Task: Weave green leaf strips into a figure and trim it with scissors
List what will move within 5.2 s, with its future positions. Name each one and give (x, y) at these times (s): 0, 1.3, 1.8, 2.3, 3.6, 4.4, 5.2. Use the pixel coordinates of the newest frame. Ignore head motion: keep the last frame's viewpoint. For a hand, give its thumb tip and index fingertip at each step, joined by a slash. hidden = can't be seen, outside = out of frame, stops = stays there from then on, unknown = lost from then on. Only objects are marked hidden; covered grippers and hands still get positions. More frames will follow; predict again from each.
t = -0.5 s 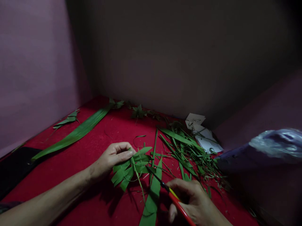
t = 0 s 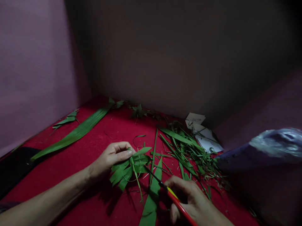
woven green leaf figure: (132, 166) (133, 169) (132, 171) (132, 173) (132, 176) stops
left hand: (134, 152)/(135, 158) (134, 156)/(135, 160) (134, 157)/(135, 162) (135, 159)/(135, 164) (139, 169)/(136, 163) (138, 168)/(136, 165) (139, 171)/(137, 167)
right hand: (167, 203)/(167, 196) (170, 210)/(169, 193) (172, 217)/(169, 194) (172, 220)/(169, 197) (169, 217)/(166, 196) (169, 221)/(166, 199) (166, 217)/(168, 200)

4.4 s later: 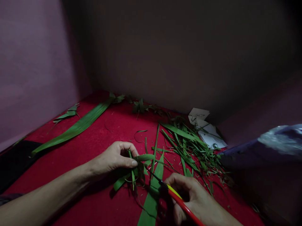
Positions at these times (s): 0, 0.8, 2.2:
right hand: (170, 215)/(168, 194) (167, 211)/(169, 195) (165, 203)/(170, 199)

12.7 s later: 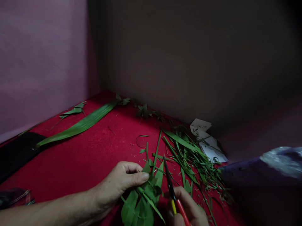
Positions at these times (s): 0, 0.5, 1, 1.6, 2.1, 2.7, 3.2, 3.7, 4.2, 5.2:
woven green leaf figure: (143, 195) (139, 195) (137, 192) (140, 193) (138, 184) (144, 183) (146, 178) (150, 175) (154, 169) (151, 163)
red and yellow handled scissors: hidden (185, 188) (166, 176) (166, 175) (170, 171) (176, 171) (178, 170) (175, 172) (176, 170) (183, 171)
left hand: (150, 175)/(145, 184) (150, 177)/(146, 174) (148, 172)/(144, 167) (148, 172)/(147, 169) (145, 167)/(141, 158) (146, 163)/(146, 161) (148, 171)/(141, 157) (147, 171)/(145, 159) (145, 171)/(142, 159) (146, 165)/(149, 171)

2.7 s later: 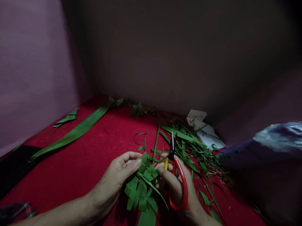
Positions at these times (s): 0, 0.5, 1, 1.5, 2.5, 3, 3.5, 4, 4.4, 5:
woven green leaf figure: (142, 179) (144, 174) (148, 170) (151, 165) (147, 159) (150, 178) (152, 175) (160, 165) (157, 165) (157, 163)
red and yellow handled scissors: (172, 163) (175, 162) (171, 164) (173, 162) (180, 162) (173, 160) (174, 164) (181, 159) stops
left hand: (142, 160)/(143, 158) (145, 167)/(138, 155) (143, 167)/(142, 156) (142, 167)/(139, 156) (142, 161)/(146, 167) (145, 171)/(142, 180) (145, 160)/(145, 153) (147, 165)/(147, 165) (148, 173)/(145, 172) (150, 177)/(149, 165)
right hand: (160, 164)/(164, 156) (164, 163)/(165, 156) (158, 171)/(162, 159) (161, 166)/(162, 170) (182, 158)/(173, 154) (167, 170)/(167, 154) (160, 171)/(167, 157) (170, 159)/(172, 153) (166, 160)/(166, 154) (167, 161)/(165, 164)

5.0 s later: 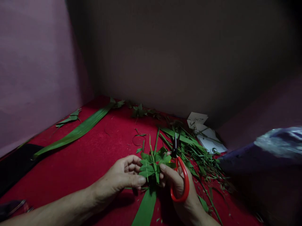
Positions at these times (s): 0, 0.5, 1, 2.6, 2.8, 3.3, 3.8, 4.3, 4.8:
woven green leaf figure: (154, 165) (145, 176) (129, 150) (125, 146) (126, 148) (127, 151) stops
red and yellow handled scissors: (177, 161) (168, 167) (160, 172) (165, 178) (162, 177) stops
left hand: (147, 178)/(147, 167) (145, 169)/(146, 173) (128, 146)/(125, 148) (128, 145)/(130, 145) (130, 148)/(131, 148) (132, 151)/(131, 154) (131, 151)/(131, 153) (131, 151)/(132, 154) (131, 150)/(134, 152)
right hand: (165, 163)/(163, 166) (155, 175)/(157, 163) (157, 182)/(154, 170) (160, 196)/(166, 182) (158, 196)/(163, 180) (160, 190)/(161, 186) (158, 188)/(158, 184) (157, 186)/(156, 186) (156, 185)/(158, 187)

